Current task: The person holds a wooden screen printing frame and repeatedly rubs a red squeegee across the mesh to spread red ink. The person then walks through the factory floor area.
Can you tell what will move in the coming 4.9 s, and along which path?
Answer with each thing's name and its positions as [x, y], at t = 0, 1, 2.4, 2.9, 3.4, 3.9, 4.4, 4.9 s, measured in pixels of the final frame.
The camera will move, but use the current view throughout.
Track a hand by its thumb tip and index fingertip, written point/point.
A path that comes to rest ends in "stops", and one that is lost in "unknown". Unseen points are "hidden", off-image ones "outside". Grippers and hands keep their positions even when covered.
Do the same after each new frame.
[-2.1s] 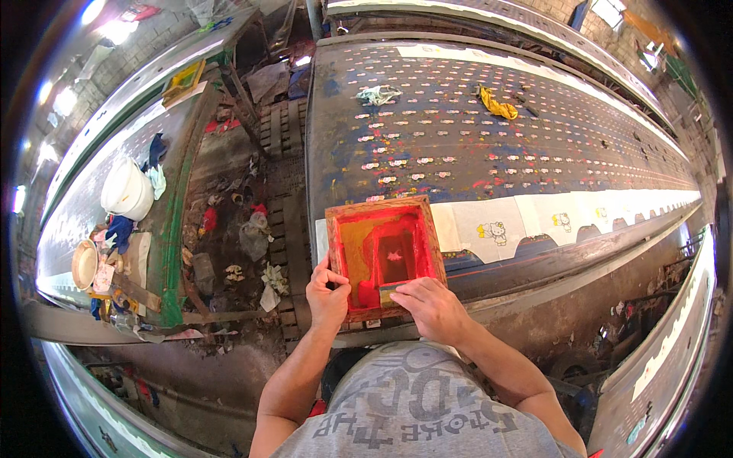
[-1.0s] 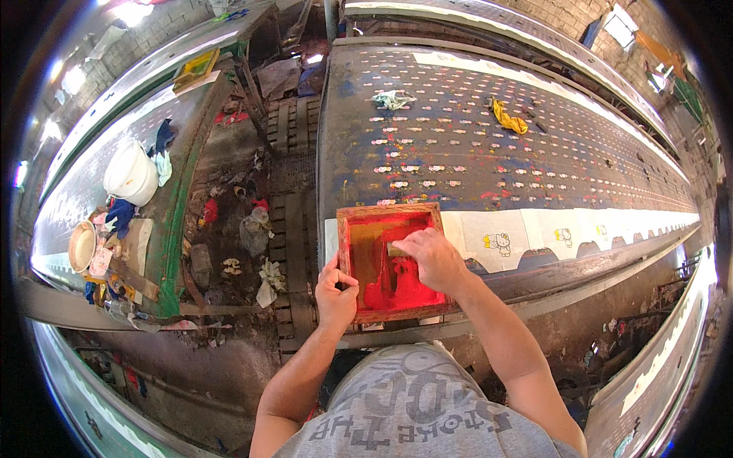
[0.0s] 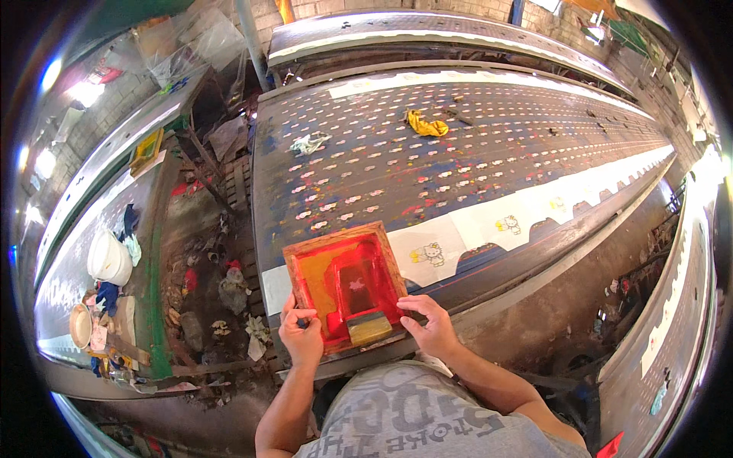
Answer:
wooden screen printing frame with red ink: [347, 286] [461, 255] [449, 257] [460, 255] [497, 252] [497, 252] hidden hidden
small wooden squeegee: [369, 327] [443, 297] [434, 278] [422, 279] hidden hidden hidden hidden
left hand: [313, 319]/[313, 313] [389, 296]/[386, 292] [376, 287]/[370, 275] [360, 286]/[358, 275] [365, 278]/[364, 269] [438, 253]/[415, 230] [615, 373]/[618, 371] outside
right hand: [401, 321]/[399, 306] [482, 297]/[478, 281] [450, 279]/[429, 277] [432, 278]/[416, 276] [432, 308]/[424, 298] [490, 342]/[493, 319] [573, 420]/[582, 414] outside

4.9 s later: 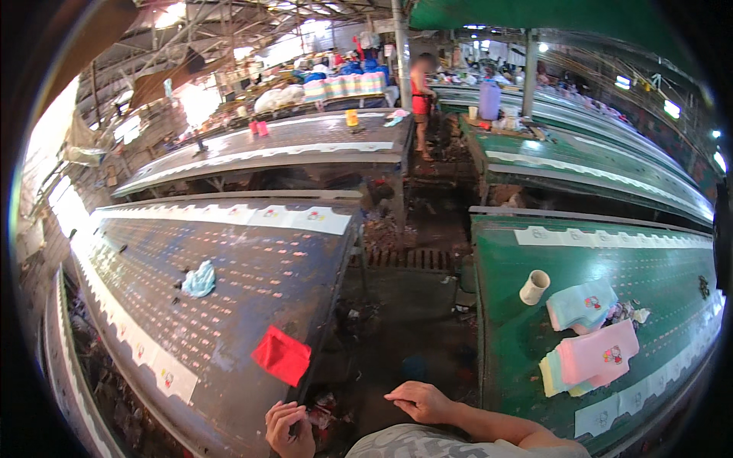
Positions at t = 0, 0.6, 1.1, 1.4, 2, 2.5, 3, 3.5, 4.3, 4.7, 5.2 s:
left hand: [301, 412]/[300, 410] [315, 314]/[320, 316] [334, 235]/[340, 234] [393, 184]/[398, 182] [414, 141]/[414, 140] [428, 116]/[431, 116] [421, 109]/[421, 107] [418, 103]/[419, 101] [415, 95]/[414, 93] [403, 101]/[402, 100] [387, 107]/[386, 106]
right hand: [395, 404]/[386, 397] [404, 324]/[398, 316] [415, 261]/[410, 256] [460, 206]/[458, 203] [455, 150]/[454, 147] [463, 137]/[462, 136] [448, 110]/[446, 108] [432, 99]/[430, 97] [416, 90]/[414, 89] [399, 94]/[397, 93] [377, 104]/[376, 105]

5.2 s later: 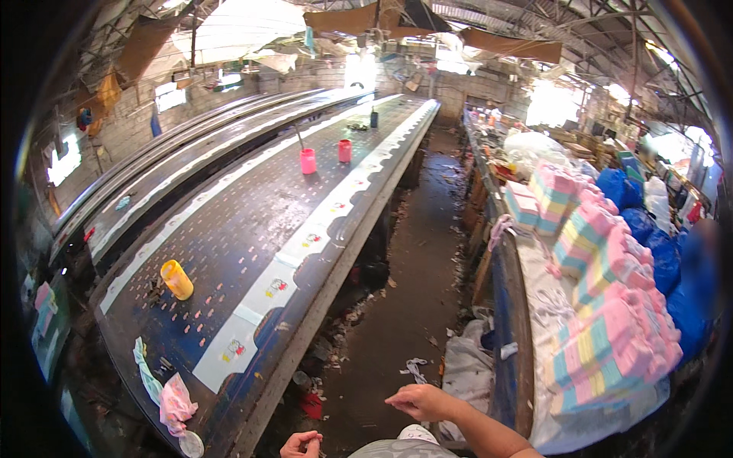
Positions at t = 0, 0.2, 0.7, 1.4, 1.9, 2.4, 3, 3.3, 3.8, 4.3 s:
left hand: [316, 436]/[318, 432] [329, 385]/[331, 381] [394, 250]/[394, 247] [421, 178]/[424, 175] [434, 153]/[436, 148] [423, 141]/[424, 139] [442, 129]/[444, 126] [435, 121]/[436, 120] [435, 116]/[436, 114] [444, 111]/[445, 110]
right hand: [397, 409]/[386, 403] [400, 376]/[391, 373] [439, 258]/[432, 253] [456, 193]/[453, 188] [464, 155]/[460, 158] [448, 145]/[443, 140] [459, 146]/[457, 147] [452, 129]/[450, 128] [450, 124]/[448, 123] [456, 127]/[455, 127]

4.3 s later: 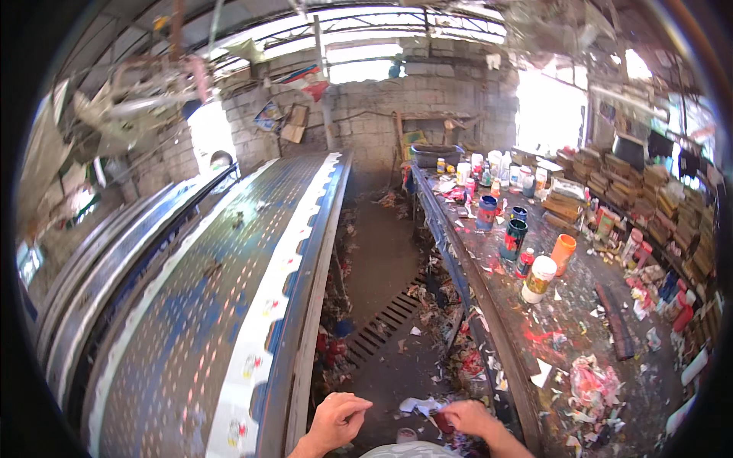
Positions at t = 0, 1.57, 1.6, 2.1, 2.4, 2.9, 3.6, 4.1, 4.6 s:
left hand: [361, 410]/[367, 404] [354, 180]/[354, 179] [351, 181]/[352, 180] [363, 153]/[364, 151] [374, 151]/[375, 148] [386, 148]/[387, 147] [412, 147]/[413, 145] [446, 144]/[448, 143] [477, 145]/[478, 144]
right hand: [447, 416]/[440, 412] [378, 173]/[377, 176] [377, 172]/[375, 175] [382, 173]/[381, 173] [388, 158]/[386, 157] [403, 140]/[403, 140] [457, 132]/[457, 132] [477, 126]/[478, 125] [496, 130]/[496, 129]

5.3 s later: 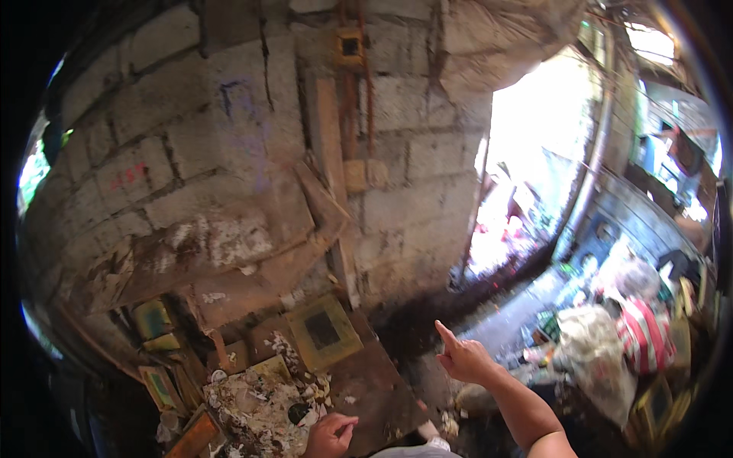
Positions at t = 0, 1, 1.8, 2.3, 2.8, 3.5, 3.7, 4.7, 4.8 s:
left hand: [352, 427]/[356, 421] [344, 452]/[342, 445] [376, 437]/[371, 436] [388, 428]/[381, 424] [404, 457]/[395, 455] outside outside unknown
right hand: [439, 358]/[440, 321] [390, 104]/[388, 100] [340, 51]/[343, 45] unknown

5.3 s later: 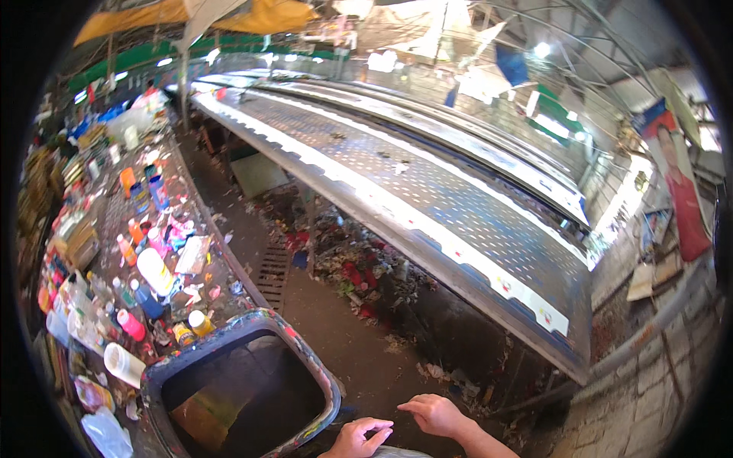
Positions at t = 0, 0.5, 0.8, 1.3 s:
left hand: [391, 432]/[391, 424] [397, 366]/[394, 362] [407, 318]/[403, 314] [321, 268]/[319, 265]
right hand: [417, 415]/[402, 407] [417, 368]/[404, 365] [448, 312]/[440, 309] [368, 260]/[358, 259]

